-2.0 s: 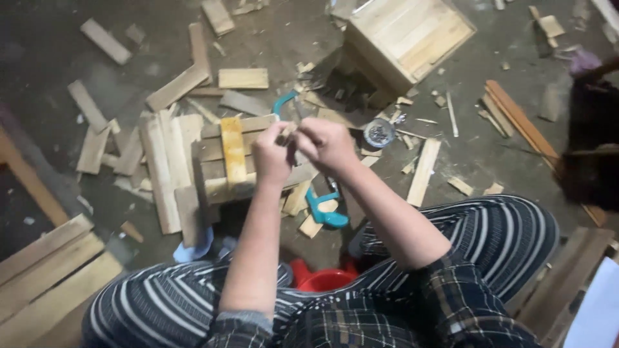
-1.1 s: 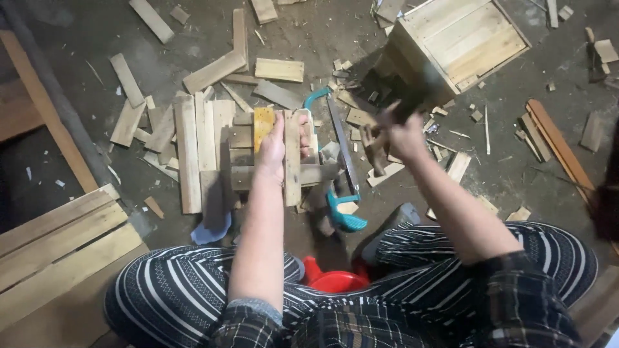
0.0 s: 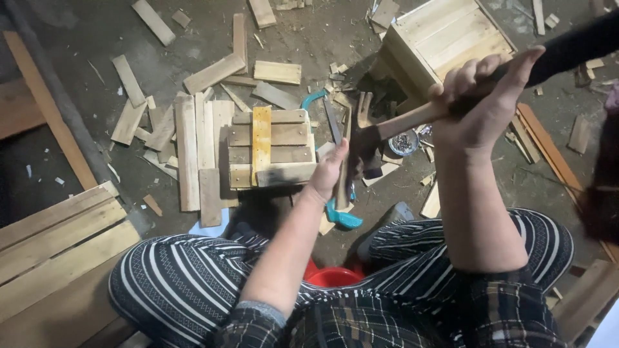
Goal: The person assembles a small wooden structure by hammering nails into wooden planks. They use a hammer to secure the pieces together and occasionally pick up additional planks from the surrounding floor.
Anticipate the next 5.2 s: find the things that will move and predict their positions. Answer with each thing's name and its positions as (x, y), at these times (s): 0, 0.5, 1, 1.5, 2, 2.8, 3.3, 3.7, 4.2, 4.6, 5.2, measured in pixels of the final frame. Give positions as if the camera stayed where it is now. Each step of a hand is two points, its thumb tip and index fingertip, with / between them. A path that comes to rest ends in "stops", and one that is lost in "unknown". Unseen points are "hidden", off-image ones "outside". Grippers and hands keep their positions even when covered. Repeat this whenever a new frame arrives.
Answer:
claw hammer with black grip: (455, 104) (460, 111) (421, 138) (438, 136) (372, 155) (351, 199) stops
short wooden slat: (343, 174) (355, 170) (305, 136) (303, 132) (284, 129) (330, 145) (335, 150) (281, 137) (277, 153) stops
long wooden plank box: (201, 148) (201, 148) (201, 148) (201, 148) (201, 148) (201, 148) (201, 148) (201, 148) (201, 148) (198, 141) (188, 126)
left hand: (345, 140)/(354, 157) (345, 143)/(390, 148) (313, 125)/(338, 128) (329, 139)/(327, 131) (306, 127)/(305, 119) (336, 159)/(330, 152) (343, 164)/(332, 154) (294, 147)/(277, 139) (191, 191)/(179, 208) (190, 193)/(194, 200) (160, 147)/(142, 148)
right hand: (533, 57)/(483, 76) (533, 74)/(492, 93) (475, 123)/(443, 143) (494, 104)/(463, 124) (362, 165)/(356, 155) (353, 154)/(350, 147) (356, 161)/(357, 159) (410, 143)/(415, 142) (361, 162)/(365, 158) (346, 174)/(349, 170) (296, 190)/(293, 154)

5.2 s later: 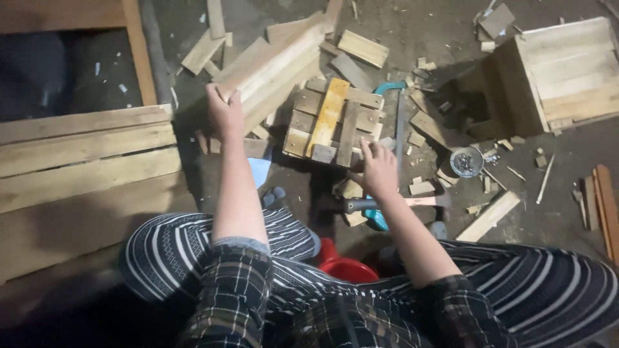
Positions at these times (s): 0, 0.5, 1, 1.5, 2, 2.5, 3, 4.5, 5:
short wooden slat: (348, 133) (350, 126) (386, 129) (439, 135) (437, 147) (434, 160) (431, 177) hidden (440, 155)
L-shaped piece of yellow and grey slats: (327, 122) (328, 121) (411, 120) (468, 114) (481, 108) (487, 105) (440, 111) (446, 148) (411, 134)
long wooden plank box: (271, 77) (234, 74) (294, 80) (354, 115) (475, 151) stops
left hand: (235, 90)/(218, 85) (184, 52)/(171, 49) (218, 63)/(200, 68) (321, 92)/(297, 66) (506, 130)/(512, 107) (511, 118)/(542, 103) (444, 98)/(464, 90) (393, 116)/(389, 65) (382, 135)/(384, 89)
right hand: (351, 177)/(363, 140) (339, 167)/(336, 141) (403, 151)/(419, 129) (496, 152)/(488, 134) (481, 180)/(515, 143) (489, 191)/(524, 155) (477, 184)/(480, 150) (431, 181)/(434, 166) (413, 174)/(414, 157)

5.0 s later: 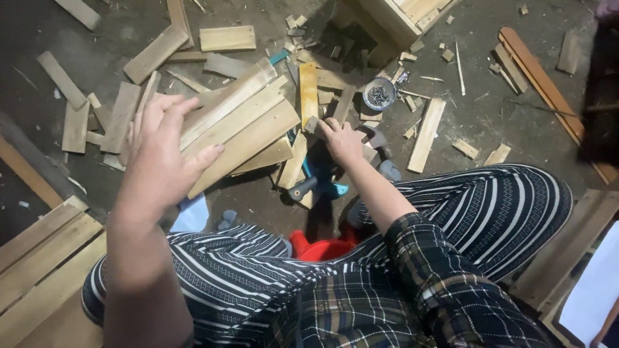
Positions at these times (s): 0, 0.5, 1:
short wooden slat: (343, 106) (367, 93) (393, 113)
L-shaped piece of yellow and grey slats: (309, 100) (321, 84) (337, 92)
left hand: (220, 146)/(197, 100) (228, 150)/(208, 104) (229, 155)/(212, 111)
right hand: (328, 138)/(320, 121) (351, 132)/(343, 107) (368, 143)/(367, 115)

